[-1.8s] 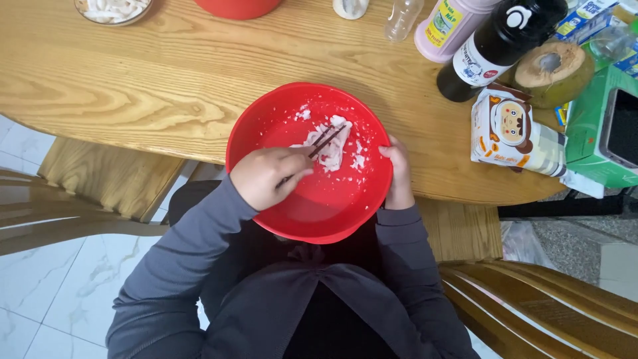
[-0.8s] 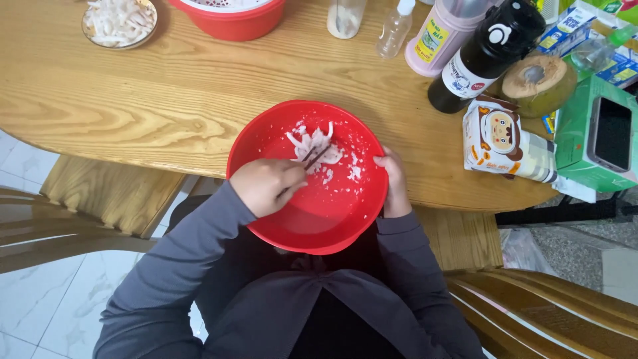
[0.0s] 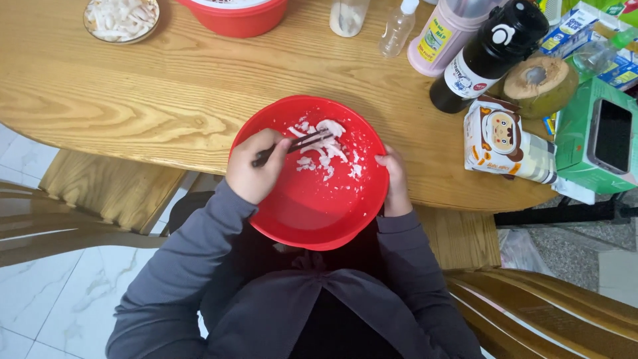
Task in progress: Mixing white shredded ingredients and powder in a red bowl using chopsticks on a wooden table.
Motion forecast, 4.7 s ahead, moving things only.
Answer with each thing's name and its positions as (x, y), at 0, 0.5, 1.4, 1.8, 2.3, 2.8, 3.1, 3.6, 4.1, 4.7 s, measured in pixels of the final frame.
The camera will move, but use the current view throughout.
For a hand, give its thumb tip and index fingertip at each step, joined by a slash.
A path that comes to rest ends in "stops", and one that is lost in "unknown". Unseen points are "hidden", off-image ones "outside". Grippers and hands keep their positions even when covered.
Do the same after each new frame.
pair of dark chopsticks: (291, 147) (253, 162) (277, 152) (291, 168) (292, 155) (275, 184) (285, 163) (281, 155) (302, 189) (301, 160)
left hand: (290, 141)/(289, 144) (261, 156)/(260, 155) (283, 153)/(282, 147) (295, 175)/(295, 168) (292, 181)/(295, 172) (279, 195)/(278, 190) (286, 185)/(285, 180) (285, 167)/(285, 161) (307, 194)/(306, 189) (304, 172)/(303, 167)

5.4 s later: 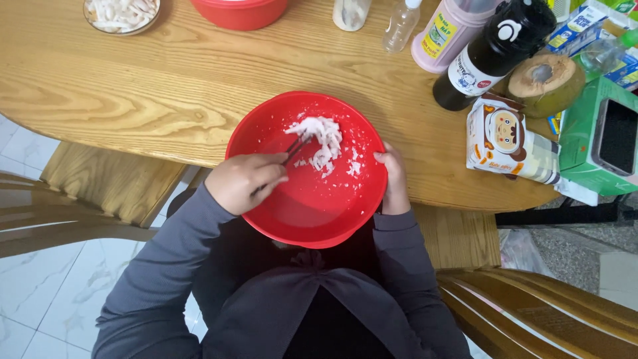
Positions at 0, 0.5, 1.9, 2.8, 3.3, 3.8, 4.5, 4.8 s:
red plastic mixing bowl: (306, 170) (305, 167) (328, 143) (335, 134) (331, 130) stops
pair of dark chopsticks: (284, 161) (300, 174) (255, 129) (297, 54) (283, 40) (317, 47) (304, 48) (302, 30)
white shredded strips: (320, 139) (330, 148) (321, 114) (341, 96) (333, 81) (333, 83) (336, 83) (339, 82)
left hand: (284, 184)/(284, 177) (303, 187)/(303, 184) (258, 128)/(258, 124) (305, 32)/(304, 42) (292, 11)/(293, 33) (332, 55)/(326, 51) (323, 51)/(322, 52) (322, 23)/(313, 30)
right hand: (370, 149)/(365, 134) (370, 149)/(366, 135) (386, 76)/(378, 64) (386, 65)/(373, 53) (369, 70)/(358, 71) (368, 69)/(358, 63) (368, 59)/(355, 60) (370, 70)/(354, 67)

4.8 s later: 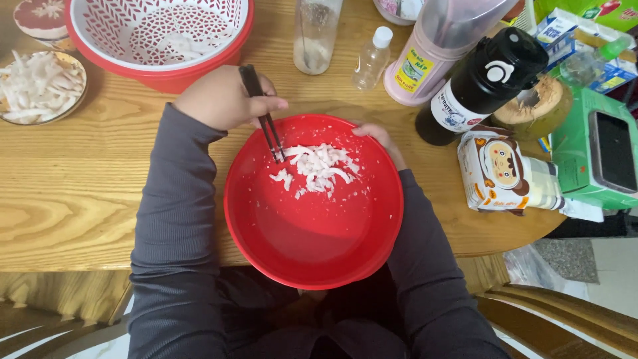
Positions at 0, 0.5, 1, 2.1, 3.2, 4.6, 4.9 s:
red plastic mixing bowl: (313, 200) (315, 199) (319, 201) (308, 190) (298, 176) stops
pair of dark chopsticks: (263, 115) (268, 144) (307, 143) (273, 140) (259, 129) (256, 128) (215, 113)
white shredded strips: (318, 167) (319, 163) (332, 172) (317, 163) (310, 153) (308, 151) (303, 149)
left hand: (287, 104)/(277, 111) (293, 133)/(282, 135) (337, 154)/(330, 149) (283, 138)/(277, 138) (264, 116)/(257, 125) (258, 115)/(253, 123) (211, 83)/(208, 103)
right hand: (349, 134)/(328, 129) (351, 131)/(330, 127) (350, 134)/(335, 133) (347, 123)/(331, 117) (349, 125)/(330, 118) (347, 121)/(329, 110) (345, 123)/(324, 111)

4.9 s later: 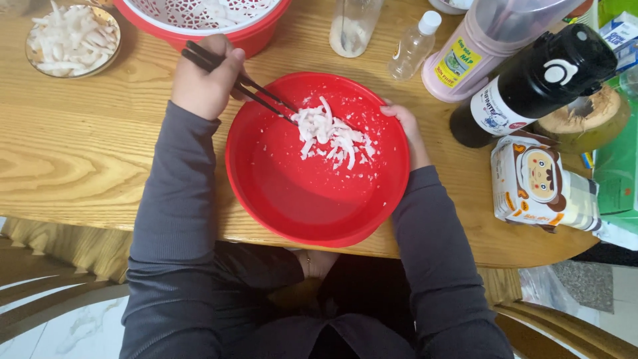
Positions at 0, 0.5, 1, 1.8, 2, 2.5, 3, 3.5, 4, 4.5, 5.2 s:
pair of dark chopsticks: (242, 84) (300, 108) (264, 98) (295, 115) (288, 126) (295, 135) (287, 110) (278, 122) (277, 106) (279, 111) (253, 96)
left hand: (242, 51)/(236, 72) (304, 89)/(298, 96) (267, 82)/(267, 89) (308, 119)/(306, 118) (296, 132)/(299, 127) (308, 138)/(304, 137) (292, 109)/(291, 106) (285, 112)/(283, 116) (284, 101)/(277, 105) (288, 103)/(281, 106) (258, 75)/(253, 86)
right hand: (375, 111)/(354, 95) (376, 107)/(361, 96) (375, 103)/(362, 94) (377, 106)/(366, 96) (378, 104)/(366, 96) (375, 105)/(365, 96) (377, 107)/(366, 98) (380, 112)/(362, 104) (379, 112)/(360, 106) (379, 112)/(364, 102) (380, 112)/(365, 102)

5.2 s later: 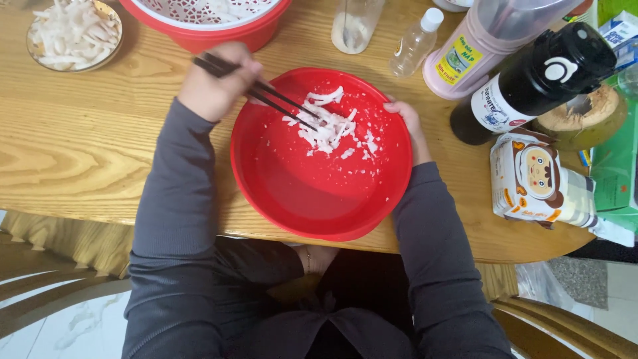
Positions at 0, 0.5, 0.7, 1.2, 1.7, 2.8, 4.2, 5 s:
red plastic mixing bowl: (321, 154) (321, 155) (322, 156) (321, 155) (324, 159) (321, 165) (319, 173) (321, 178)
pair of dark chopsticks: (257, 90) (287, 96) (304, 113) (282, 91) (330, 144) (271, 102) (432, 141) (381, 138)
white shredded strips: (326, 126) (327, 128) (328, 128) (324, 125) (336, 126) (324, 133) (320, 141) (316, 144)
left hand: (263, 69)/(257, 81) (290, 74)/(276, 88) (305, 100)/(302, 103) (289, 79)/(284, 78) (333, 147)/(338, 143) (285, 95)/(270, 104) (236, 65)/(273, 66) (287, 111)/(301, 96)
right hand: (381, 108)/(366, 98) (380, 110)/(367, 101) (377, 107)/(364, 97) (378, 103)/(367, 93) (376, 100)/(366, 90) (376, 113)/(360, 104) (457, 115)/(441, 129) (369, 126)/(374, 135)

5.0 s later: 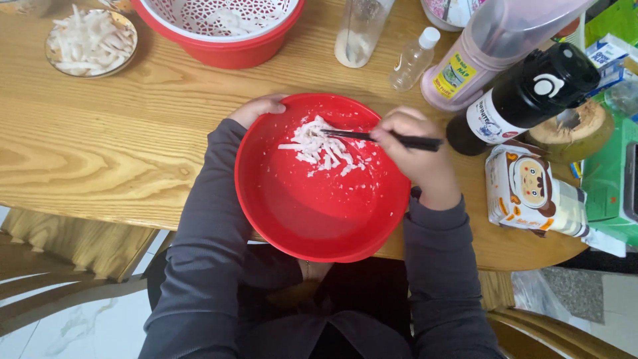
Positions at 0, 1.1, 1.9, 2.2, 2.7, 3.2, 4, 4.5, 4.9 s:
pair of dark chopsticks: (382, 139) (357, 141) (380, 140) (357, 147) (368, 137) (343, 145) (377, 135) (392, 134) (388, 134)
right hand: (370, 127)/(375, 136) (348, 134)/(353, 140) (368, 130)/(366, 131) (344, 141)/(341, 138) (358, 129)/(349, 116) (333, 152)/(324, 131) (379, 118)/(372, 94) (387, 124)/(384, 93) (386, 115)/(378, 94)

